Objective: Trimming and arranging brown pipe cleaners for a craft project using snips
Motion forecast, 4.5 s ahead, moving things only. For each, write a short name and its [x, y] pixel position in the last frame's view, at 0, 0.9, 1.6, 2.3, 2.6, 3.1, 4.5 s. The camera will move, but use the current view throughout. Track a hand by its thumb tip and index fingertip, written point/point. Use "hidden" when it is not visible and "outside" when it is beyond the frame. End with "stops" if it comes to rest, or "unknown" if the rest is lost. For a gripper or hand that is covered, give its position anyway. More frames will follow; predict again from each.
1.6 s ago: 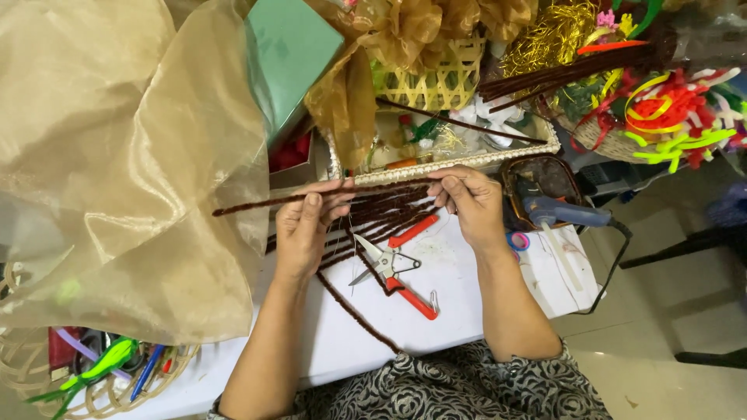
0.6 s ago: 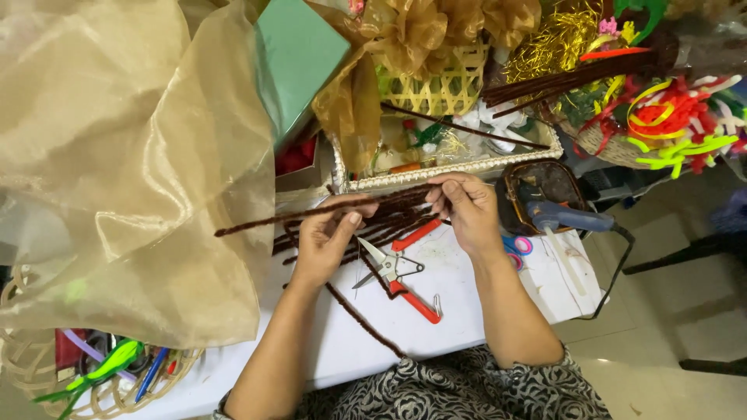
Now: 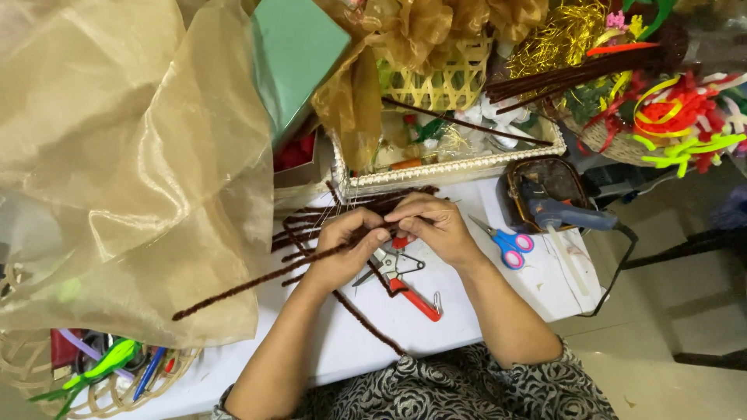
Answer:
long brown pipe cleaner: [299, 264] [296, 276] [318, 285] [318, 283] [319, 287] [293, 258] [299, 279]
left hand: [387, 231]/[385, 229] [375, 216]/[381, 210] [378, 217]/[384, 212] [373, 216]/[376, 215] [380, 221]/[383, 224] [385, 240]/[388, 239] [387, 237]/[390, 242]
right hand: [398, 221]/[390, 217] [387, 230]/[386, 224] [390, 230]/[384, 226] [402, 221]/[392, 215] [403, 214]/[400, 207] [417, 212]/[409, 209] [411, 215]/[406, 212]

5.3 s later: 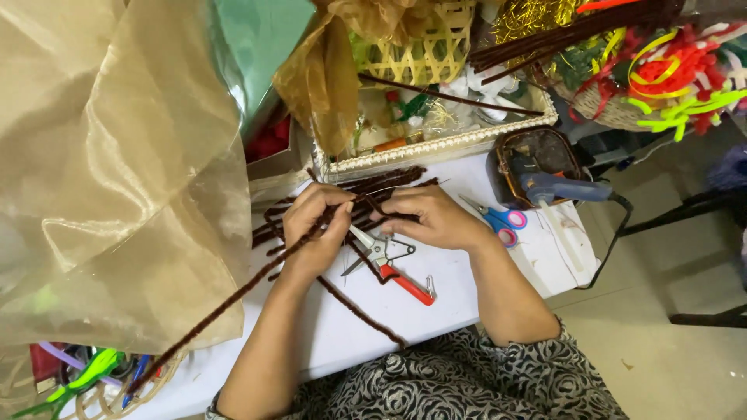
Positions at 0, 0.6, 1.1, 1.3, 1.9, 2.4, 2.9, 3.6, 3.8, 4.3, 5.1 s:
long brown pipe cleaner: [278, 260] [296, 272] [265, 249] [266, 257] [306, 273] [261, 253] [290, 270] [253, 258] [252, 257] [289, 268] [255, 260]
left hand: [348, 203]/[354, 201] [361, 213]/[367, 215] [364, 219]/[367, 220] [357, 212]/[361, 210] [361, 214]/[365, 216] [361, 221]/[365, 221] [345, 204]/[351, 205] [357, 220]/[361, 224] [354, 213]/[358, 213] [336, 200]/[342, 202] [351, 216]/[354, 224]
right hand: [378, 225]/[375, 217] [399, 208]/[391, 207] [394, 201]/[391, 202] [385, 212]/[383, 213] [400, 215]/[394, 215] [397, 197]/[391, 201] [375, 225]/[373, 220] [399, 198]/[395, 196] [389, 199]/[383, 202] [379, 225]/[371, 212] [398, 200]/[396, 205]

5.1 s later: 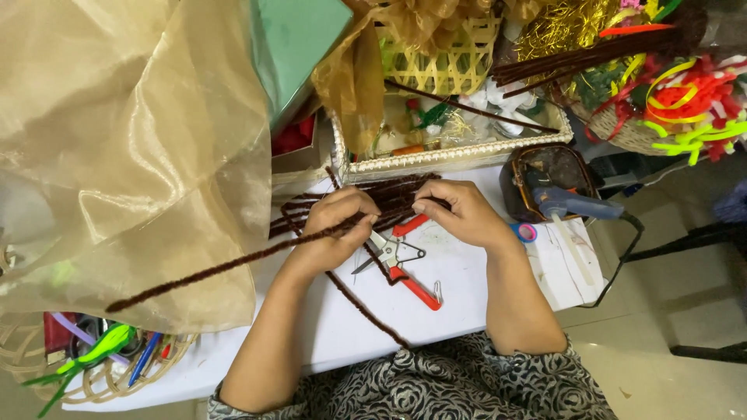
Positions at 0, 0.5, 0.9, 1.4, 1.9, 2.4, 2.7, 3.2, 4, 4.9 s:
long brown pipe cleaner: [275, 249] [274, 242] [263, 228] [265, 252] [290, 259] [263, 234] [273, 260] [286, 263] [258, 238] [298, 190]
left hand: [372, 213]/[375, 221] [373, 220]/[377, 226] [367, 210]/[371, 213] [356, 199]/[361, 202] [363, 203]/[367, 211] [366, 204]/[370, 208] [354, 197]/[360, 200] [363, 204]/[367, 211] [357, 200]/[361, 200] [332, 180]/[365, 172]
right hand: [416, 202]/[414, 207] [414, 209]/[414, 213] [410, 200]/[399, 202] [385, 217]/[377, 216] [411, 203]/[411, 206] [415, 186]/[408, 190] [395, 199]/[388, 200] [416, 196]/[415, 199] [410, 191]/[394, 187] [425, 181]/[411, 187]

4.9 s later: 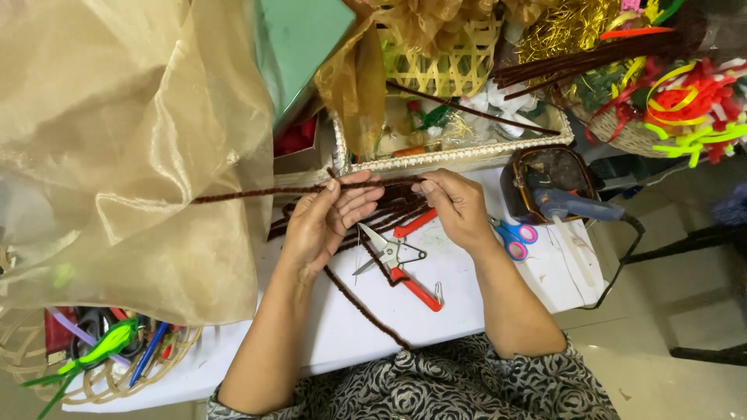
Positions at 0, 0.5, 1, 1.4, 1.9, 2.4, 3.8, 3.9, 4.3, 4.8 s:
long brown pipe cleaner: [301, 190] [293, 202] [285, 193] [273, 211] [278, 276] [278, 252] [279, 266] [270, 265] [290, 285] [305, 287]
left hand: [335, 181]/[368, 173] [338, 192]/[370, 171] [294, 185]/[340, 158] [366, 233]/[368, 165] [396, 222]/[389, 225] [382, 206]/[384, 214] [395, 222]/[399, 224] [393, 219]/[398, 221] [388, 210]/[394, 210] [395, 216]/[396, 221]
right hand: [427, 182]/[413, 187] [428, 181]/[414, 191] [440, 172]/[425, 180] [428, 183]/[413, 192] [405, 210]/[389, 214] [400, 207]/[396, 221] [414, 199]/[411, 209] [413, 197]/[409, 209] [399, 222]/[401, 229] [416, 207]/[414, 215]

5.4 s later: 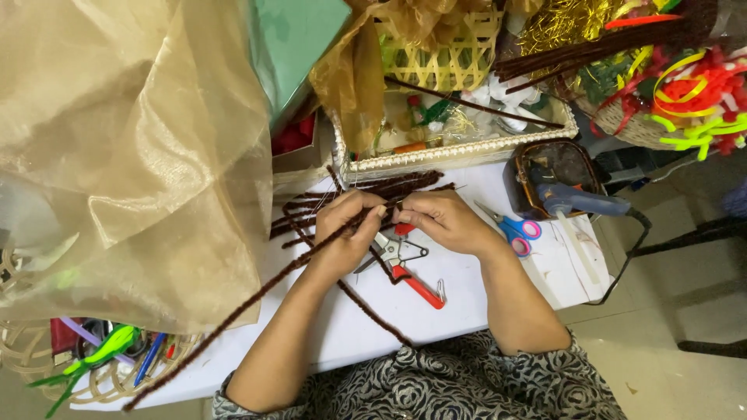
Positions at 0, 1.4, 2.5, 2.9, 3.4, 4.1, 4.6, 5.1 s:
long brown pipe cleaner: [273, 281] [278, 288] [260, 293] [256, 287] [271, 302] [296, 303] [278, 292] [258, 270]
left hand: [381, 207]/[387, 206] [383, 205]/[388, 207] [386, 217]/[391, 225] [386, 219]/[390, 224] [391, 224]/[389, 229] [388, 215]/[389, 219] [385, 210]/[388, 217] [381, 206]/[390, 202]
right hand: [401, 211]/[402, 221] [404, 208]/[396, 215] [408, 208]/[400, 213] [405, 210]/[399, 213] [408, 215]/[395, 216] [405, 201]/[398, 203] [404, 201]/[393, 203] [410, 202]/[400, 202]

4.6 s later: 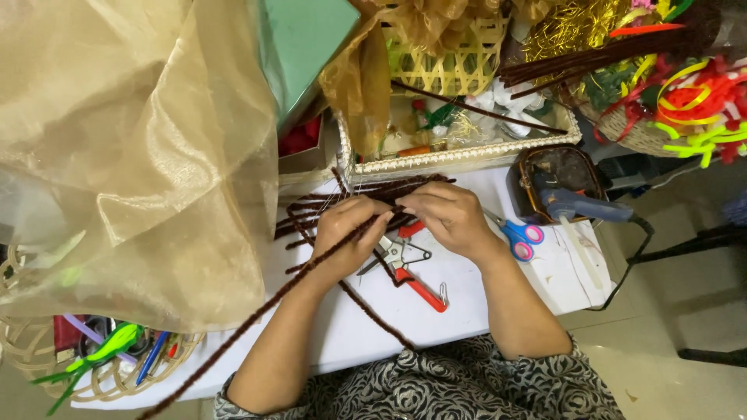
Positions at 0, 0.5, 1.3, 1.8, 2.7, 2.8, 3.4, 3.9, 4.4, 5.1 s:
long brown pipe cleaner: [282, 292] [263, 269] [284, 217] [272, 228] [285, 227] [283, 225] [266, 230] [269, 231] [269, 229] [263, 222]
left hand: [390, 211]/[393, 219] [385, 208]/[395, 203] [363, 196]/[392, 186] [362, 196]/[385, 176] [385, 206]/[390, 188] [386, 207]/[389, 191] [386, 207]/[384, 200] [388, 208]/[387, 202] [388, 207]/[386, 202] [382, 204]/[381, 200]
right hand: [408, 203]/[398, 204] [415, 204]/[405, 204] [422, 187]/[412, 189] [419, 189]/[411, 192] [417, 189]/[414, 194] [413, 195]/[411, 198] [406, 202]/[405, 207] [409, 200]/[406, 203] [409, 202]/[405, 207] [403, 205]/[400, 211]

